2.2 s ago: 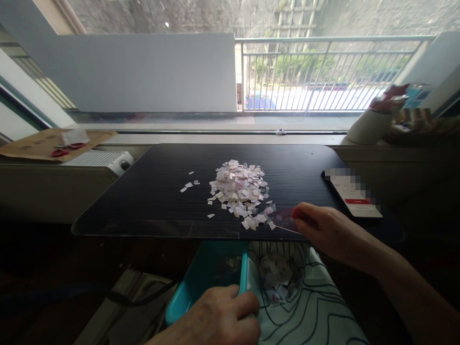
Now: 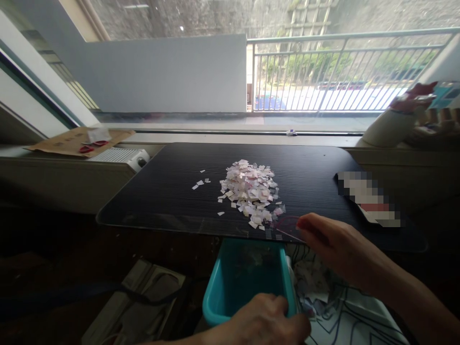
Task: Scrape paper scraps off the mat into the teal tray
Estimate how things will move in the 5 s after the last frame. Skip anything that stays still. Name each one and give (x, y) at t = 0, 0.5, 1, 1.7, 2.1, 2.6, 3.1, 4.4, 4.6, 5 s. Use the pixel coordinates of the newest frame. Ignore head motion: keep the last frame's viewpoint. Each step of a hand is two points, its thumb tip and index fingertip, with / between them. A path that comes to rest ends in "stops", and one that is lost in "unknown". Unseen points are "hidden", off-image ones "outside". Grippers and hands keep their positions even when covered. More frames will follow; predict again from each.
teal plastic tray: (249, 282) (248, 281) (249, 281) (249, 281) (249, 281) (247, 280) (244, 279) (210, 276) stops
clear pink plastic scraper: (289, 228) (280, 235) (285, 225) (281, 228) (278, 227) (274, 226) (271, 230) (273, 223) (283, 230) (281, 230)
right hand: (301, 232)/(302, 239) (292, 233)/(293, 242) (295, 226)/(294, 232) (293, 231)/(294, 237) (290, 230)/(290, 236) (284, 228)/(285, 237) (281, 227)/(283, 236) (281, 223)/(284, 231) (289, 228)/(292, 237) (291, 231)/(296, 241)

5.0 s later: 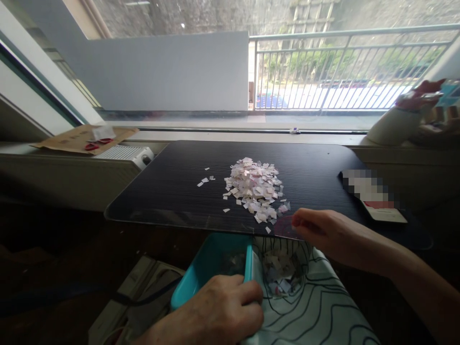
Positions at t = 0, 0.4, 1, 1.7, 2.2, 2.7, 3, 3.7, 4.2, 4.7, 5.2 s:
clear pink plastic scraper: (286, 226) (283, 226) (284, 217) (290, 220) (295, 216) (302, 229) (303, 230) (299, 229) (295, 208) (293, 213) (293, 217)
small clump of white paper scraps: hidden hidden (268, 223) (273, 226) (279, 225) (286, 235) (285, 233) hidden hidden hidden hidden
left hand: outside/(244, 341) (252, 341)/(244, 336) (261, 340)/(247, 333) (262, 338)/(251, 336) (260, 337)/(252, 332) (259, 338)/(252, 334) (261, 340)/(253, 336) (262, 335)/(255, 334) stops
right hand: (296, 227)/(301, 237) (292, 223)/(293, 232) (293, 217)/(294, 225) (301, 219)/(300, 226) (305, 216)/(306, 223) (309, 225)/(313, 235) (310, 229)/(314, 238) (308, 227)/(310, 235) (303, 209)/(304, 214) (301, 211)/(302, 217) (302, 219)/(302, 225)

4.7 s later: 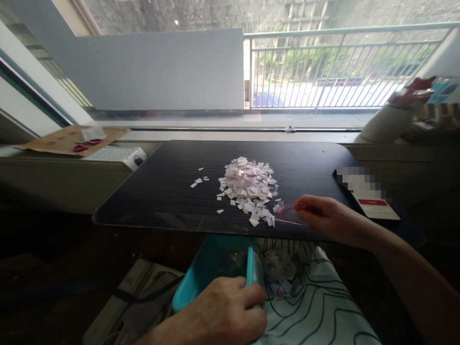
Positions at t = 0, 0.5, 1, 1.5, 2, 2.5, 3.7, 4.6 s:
clear pink plastic scraper: (287, 213) (287, 217) (285, 215) (290, 212) (284, 216) (291, 215) (296, 227) (290, 223)
right hand: (295, 211)/(296, 216) (296, 218)/(297, 224) (295, 213)/(295, 219) (296, 212)/(299, 220) (293, 217)/(293, 223) (297, 215)/(299, 222) (307, 225)/(309, 232) (296, 220)/(298, 227)

